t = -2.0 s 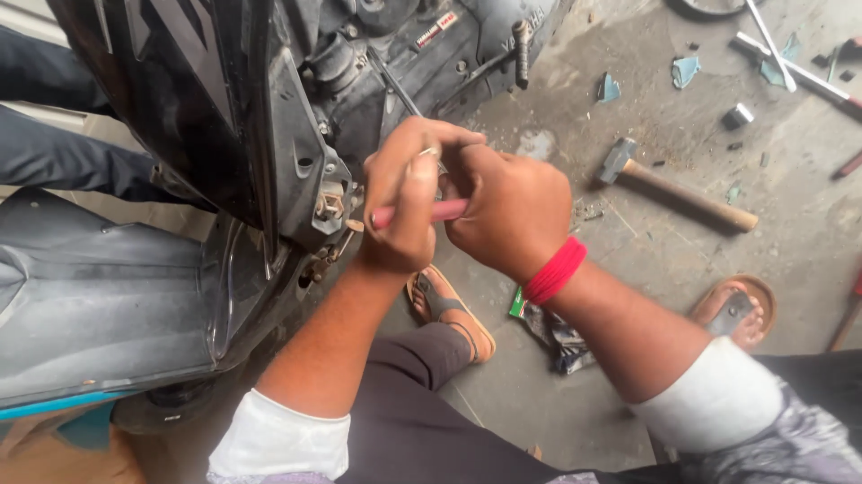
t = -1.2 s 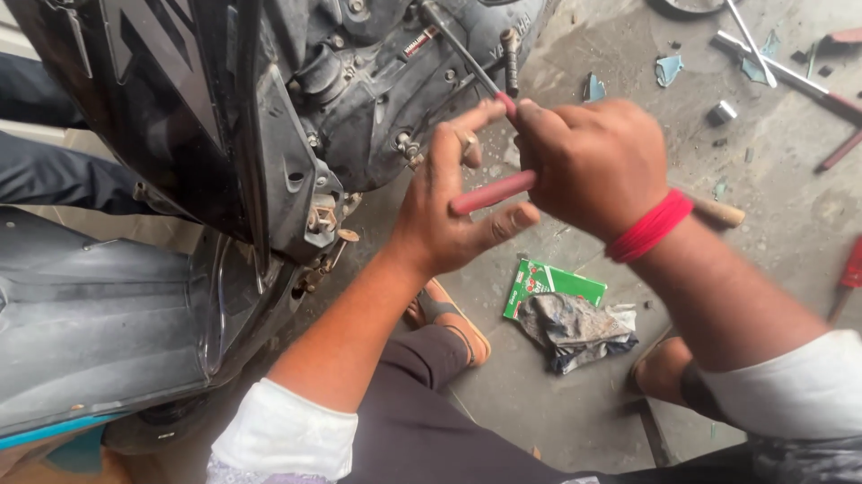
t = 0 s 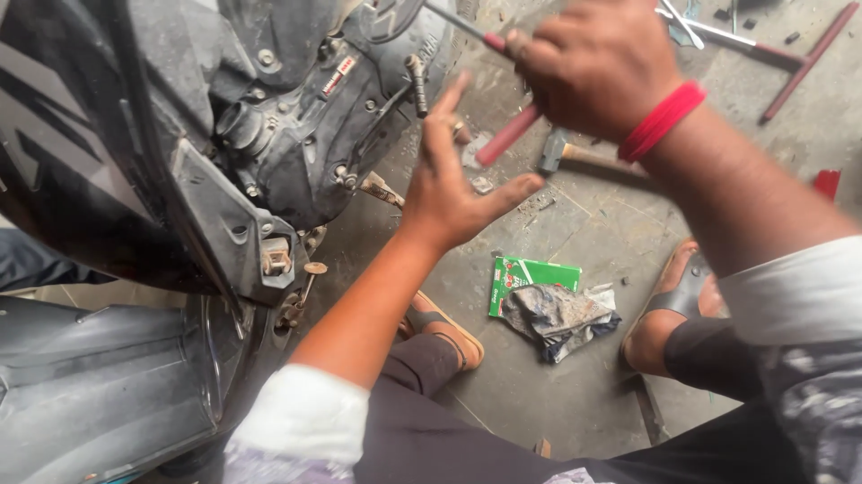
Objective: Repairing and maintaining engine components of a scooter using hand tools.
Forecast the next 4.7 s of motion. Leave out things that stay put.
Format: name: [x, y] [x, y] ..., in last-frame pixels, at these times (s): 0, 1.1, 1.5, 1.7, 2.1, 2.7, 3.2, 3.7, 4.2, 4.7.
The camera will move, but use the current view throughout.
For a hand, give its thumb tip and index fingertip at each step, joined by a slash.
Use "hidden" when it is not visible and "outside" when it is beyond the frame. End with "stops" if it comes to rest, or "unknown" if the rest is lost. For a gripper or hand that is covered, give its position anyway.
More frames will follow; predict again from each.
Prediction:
red T-handle socket wrench: [496, 44] [587, 13] outside [617, 1] [598, 15] [593, 106] [588, 146] [540, 118] [552, 129] [565, 140]
small steel bolt: [458, 128] [477, 24] [490, 15] [487, 38] [484, 62] [478, 101] [476, 112] [474, 122] [471, 131] [482, 118]
left hand: [539, 192]/[469, 104] [513, 10]/[494, 26] outside/[518, 11] [501, 50]/[523, 74] [477, 83]/[490, 85] [475, 82]/[477, 71] [467, 77]/[466, 70] unknown
right hand: [532, 52]/[533, 55] [605, 30]/[615, 15] [597, 9]/outside [603, 5]/outside [604, 45]/[617, 32] [591, 122]/[604, 113] [600, 120]/[602, 112] [580, 125]/[577, 122] [556, 98]/[552, 109] [584, 144]/[585, 141]

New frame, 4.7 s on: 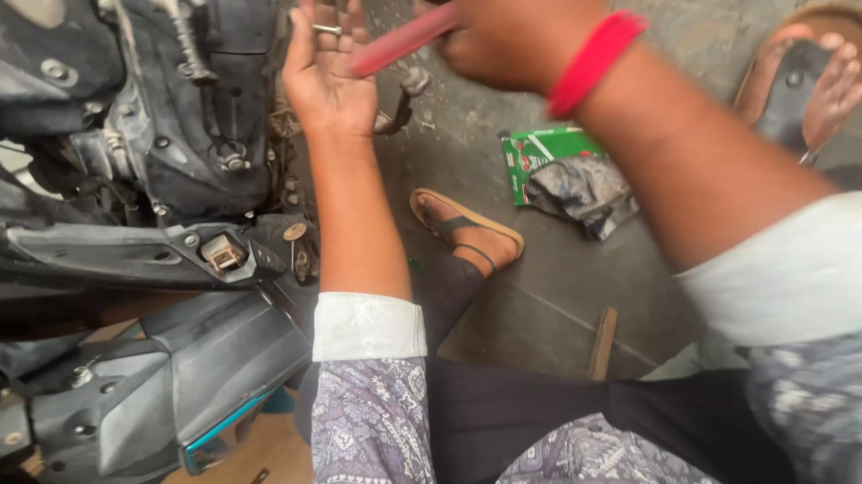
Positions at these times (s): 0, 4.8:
red T-handle socket wrench: [404, 40] [345, 210]
right hand: [434, 32]/[437, 21] [347, 194]/[346, 195]

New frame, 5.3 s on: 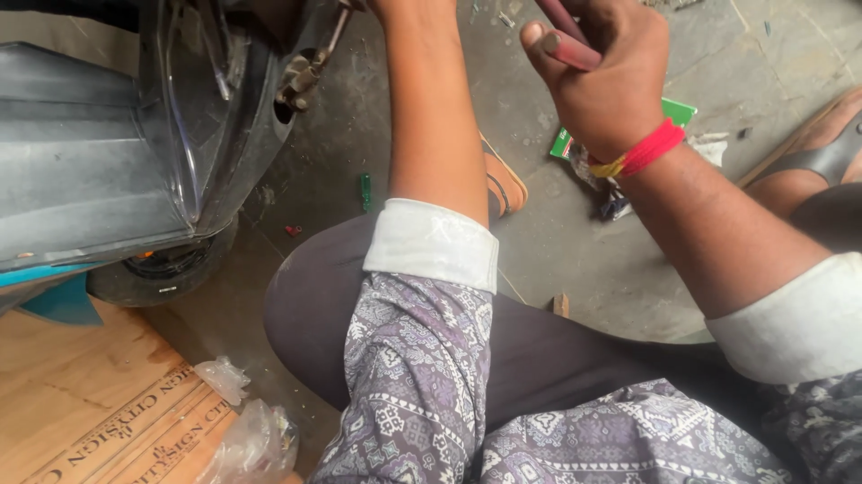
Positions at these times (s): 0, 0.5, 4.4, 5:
red T-handle socket wrench: [563, 27] outside [505, 31] [519, 62]
right hand: [537, 42]/[551, 33] [529, 39]/[547, 7] [487, 48]/[494, 25] [544, 170]/[533, 134]

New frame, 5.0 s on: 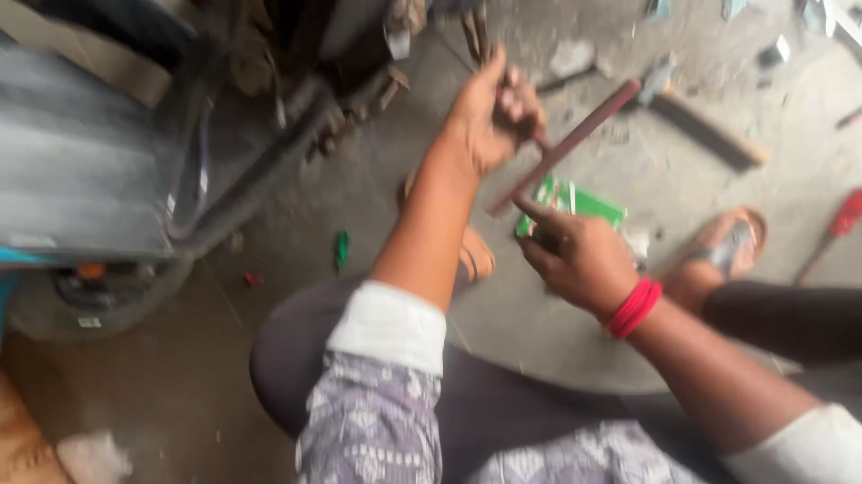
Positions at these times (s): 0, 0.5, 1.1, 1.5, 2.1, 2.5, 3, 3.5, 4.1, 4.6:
red T-handle socket wrench: [541, 141] [525, 137] [517, 117] [511, 119] [514, 111] [507, 116] [508, 113] [506, 110] [496, 113] [495, 132]
left hand: [497, 23]/[511, 63] [485, 28]/[494, 60] [474, 35]/[474, 60] [479, 51]/[469, 66] [476, 62]/[470, 57] [479, 59]/[473, 48] [467, 56]/[462, 50] [461, 53]/[461, 40] [454, 50]/[458, 41] [468, 29]/[470, 31]
right hand: [546, 225]/[541, 196] [565, 225]/[559, 189] [539, 232]/[532, 198] [540, 226]/[540, 202] [537, 235]/[527, 188] [544, 182]/[541, 172] [540, 168]/[554, 166] [566, 127]/[528, 168] [497, 154]/[513, 153] [489, 175]/[521, 182]

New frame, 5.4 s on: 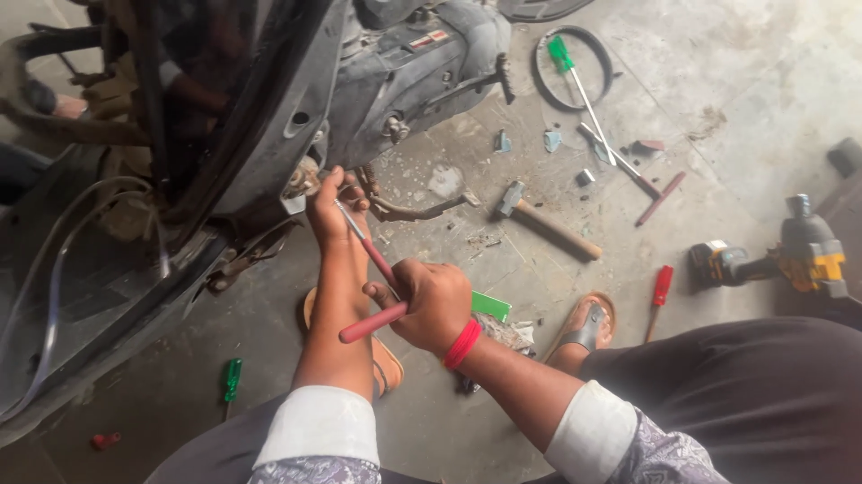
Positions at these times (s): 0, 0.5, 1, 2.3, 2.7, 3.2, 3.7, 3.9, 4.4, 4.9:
red T-handle socket wrench: [374, 253] [372, 254] [503, 241] [614, 267] stops
wooden-handled hammer: [550, 226] [550, 226] [550, 226] [550, 226] [550, 226] [550, 226] [550, 226] [550, 226] [582, 251] [622, 282]
dirty grey rag: [501, 342] [501, 342] [501, 342] [501, 342] [501, 342] [621, 275] [754, 158] [601, 237] [539, 291] [584, 231]
flat green carton: [488, 308] [488, 308] [488, 308] [488, 308] [488, 308] [488, 308] [488, 308] [488, 308] [488, 308] [575, 251]
small steel bolt: hidden hidden hidden hidden [631, 340] [647, 354] stops
left hand: [336, 169]/[335, 170] [335, 168]/[337, 168] [439, 232]/[434, 231] [385, 342]/[366, 307] [448, 352]/[433, 327] [531, 327]/[516, 311] [595, 249]/[584, 242] [491, 270]/[485, 276] [476, 332]/[447, 325] [505, 293]/[493, 294]
right hand: [366, 288]/[406, 295] [371, 291]/[397, 283] [546, 243]/[527, 266] [533, 260]/[535, 257] [652, 326]/[662, 327] [607, 292]/[601, 281] [614, 247]/[595, 256] [596, 257]/[574, 253] [579, 304]/[592, 292] [594, 329]/[610, 307]

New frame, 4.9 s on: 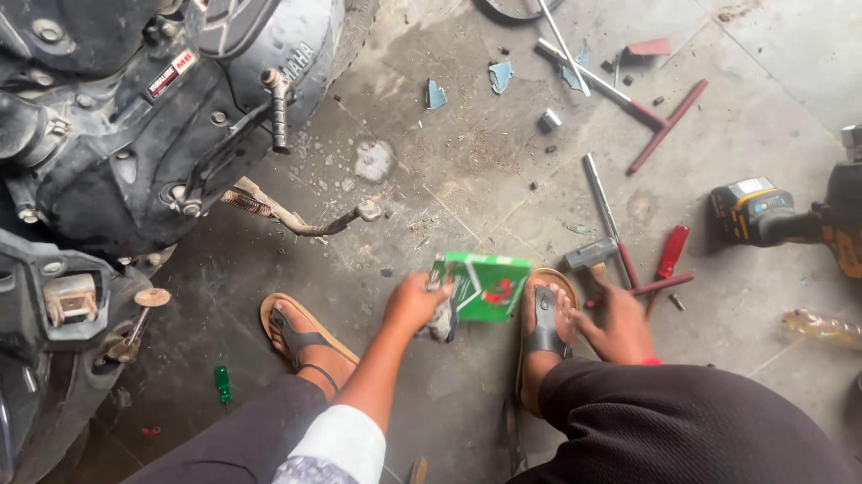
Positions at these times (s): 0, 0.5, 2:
wooden-handled hammer: [599, 273] [553, 299] hidden
dirty grey rag: [439, 312] [477, 310] [326, 444]
flat green carton: [482, 286] [636, 251] hidden
left hand: [454, 292]/[447, 288] [470, 289]/[456, 270] [197, 440]/[261, 418]
right hand: [578, 315]/[607, 281] [646, 283]/[684, 277] outside

